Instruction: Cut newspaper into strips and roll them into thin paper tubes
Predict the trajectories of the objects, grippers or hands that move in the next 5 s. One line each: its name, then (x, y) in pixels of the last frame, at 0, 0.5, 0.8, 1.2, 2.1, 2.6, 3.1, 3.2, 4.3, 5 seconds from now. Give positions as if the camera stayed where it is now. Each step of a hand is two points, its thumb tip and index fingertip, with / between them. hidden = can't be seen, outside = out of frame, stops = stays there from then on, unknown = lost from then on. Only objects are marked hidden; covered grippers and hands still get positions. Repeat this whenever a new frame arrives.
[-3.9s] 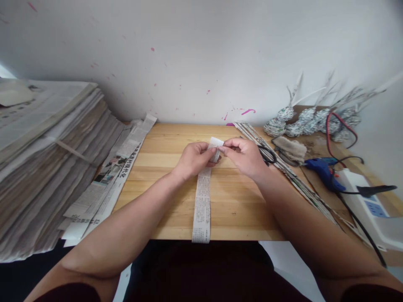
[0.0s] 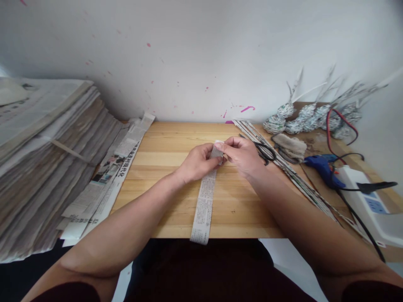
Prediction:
right hand: (215, 142)/(224, 149) (217, 139)/(224, 148) (214, 145)/(215, 149) (215, 147)/(219, 151) (215, 145)/(216, 147) (216, 140)/(222, 148) (277, 136)/(281, 140) (277, 136)/(285, 138) (217, 144)/(216, 149) (215, 144)/(220, 148)

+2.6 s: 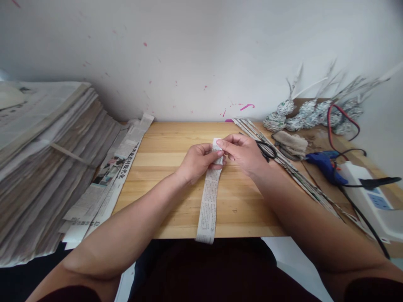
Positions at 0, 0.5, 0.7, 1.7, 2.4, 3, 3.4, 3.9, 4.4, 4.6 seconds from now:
left hand: (227, 152)/(224, 154) (225, 151)/(222, 152) (224, 150)/(222, 152) (226, 152)/(223, 155) (229, 156)/(224, 162) (229, 151)/(225, 156) (229, 151)/(223, 154) (228, 151)/(220, 154) (226, 151)/(222, 156) (226, 152)/(224, 158)
right hand: (216, 140)/(222, 147) (278, 133)/(281, 137) (278, 133)/(286, 135) (217, 143)/(217, 148) (215, 143)/(221, 147) (217, 141)/(223, 147) (219, 141)/(221, 148) (219, 142)/(222, 152) (217, 142)/(221, 150) (217, 141)/(222, 148)

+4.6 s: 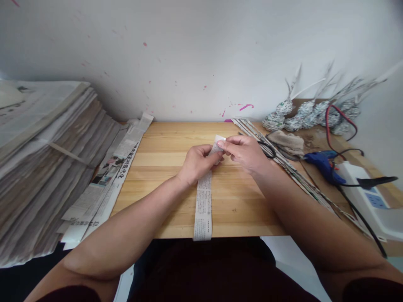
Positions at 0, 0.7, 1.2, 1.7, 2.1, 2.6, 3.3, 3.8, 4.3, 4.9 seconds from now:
left hand: (225, 152)/(223, 158) (227, 154)/(223, 161) (227, 154)/(221, 160) (227, 151)/(221, 159) (228, 153)/(222, 155) (228, 152)/(227, 159) (230, 161)/(225, 148) (230, 153)/(228, 158) (227, 154)/(228, 160) (224, 157)/(221, 164)

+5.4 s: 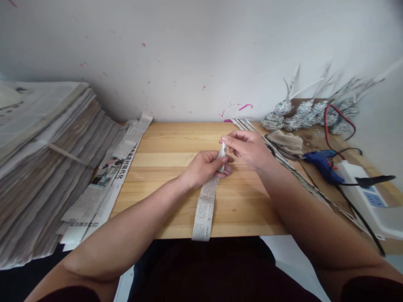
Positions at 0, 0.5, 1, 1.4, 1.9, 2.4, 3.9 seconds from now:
left hand: (230, 157)/(233, 162) (226, 154)/(230, 160) (226, 155)/(229, 162) (226, 153)/(229, 158) (227, 155)/(229, 163) (226, 159)/(224, 165) (228, 155)/(232, 165)
right hand: (221, 137)/(223, 144) (219, 137)/(218, 147) (217, 144)/(218, 151) (217, 141)/(222, 149) (219, 143)/(226, 151) (215, 140)/(226, 145) (232, 132)/(227, 138)

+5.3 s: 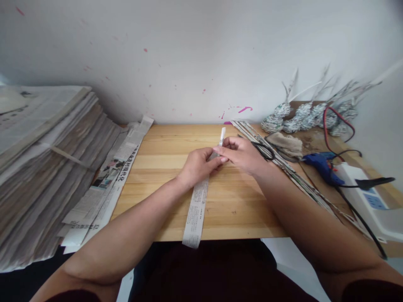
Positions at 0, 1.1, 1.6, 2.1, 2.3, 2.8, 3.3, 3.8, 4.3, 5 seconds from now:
long newspaper strip: (200, 189) (200, 187) (200, 188) (198, 189) (198, 189) (200, 190) (207, 192) (210, 193) stops
left hand: (228, 158)/(222, 161) (219, 150)/(215, 152) (218, 148)/(218, 148) (217, 147)/(211, 148) (218, 145)/(214, 145) (221, 149)/(214, 150) (223, 154)/(220, 153) (227, 159)/(225, 156) stops
right hand: (214, 148)/(223, 150) (221, 136)/(227, 147) (274, 138)/(279, 141) (249, 127)/(252, 132) (220, 144)/(217, 152) (216, 144)/(213, 151) (216, 144)/(218, 150) (212, 148)/(222, 151) (213, 151)/(216, 152) (213, 149)/(222, 153)

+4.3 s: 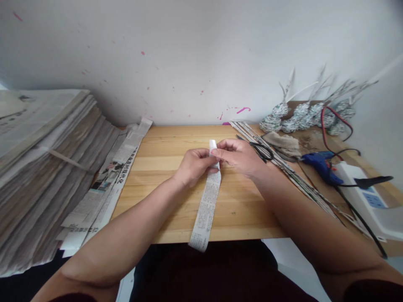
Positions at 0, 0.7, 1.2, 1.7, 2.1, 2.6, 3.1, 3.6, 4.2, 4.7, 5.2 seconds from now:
right hand: (210, 152)/(214, 153) (211, 150)/(220, 154) (211, 150)/(216, 153) (215, 147)/(214, 151) (214, 148)/(214, 152) (215, 147)/(216, 151) (217, 146)/(219, 153) (213, 148)/(221, 152) (209, 152)/(222, 155) (213, 150)/(215, 154) (212, 150)/(216, 153)

